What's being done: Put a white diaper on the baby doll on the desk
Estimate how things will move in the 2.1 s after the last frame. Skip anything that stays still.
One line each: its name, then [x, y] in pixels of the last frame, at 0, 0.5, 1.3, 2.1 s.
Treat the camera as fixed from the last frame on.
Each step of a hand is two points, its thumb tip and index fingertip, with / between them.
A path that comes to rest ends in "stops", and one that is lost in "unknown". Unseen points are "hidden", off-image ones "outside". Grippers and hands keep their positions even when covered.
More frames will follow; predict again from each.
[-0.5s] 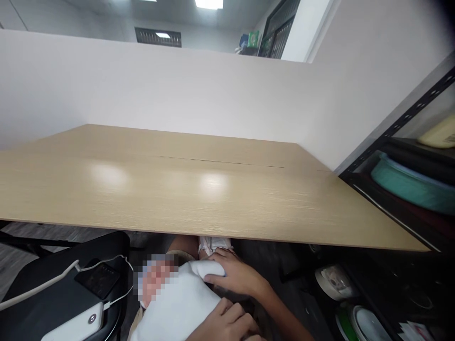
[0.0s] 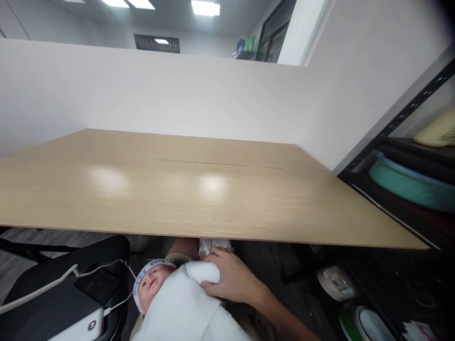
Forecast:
baby doll in white outfit: [199, 324] [210, 326] [211, 227] [210, 167]
right hand: [204, 286]/[203, 270] [250, 261]/[242, 241] [245, 208]/[247, 205] [230, 163]/[233, 164]

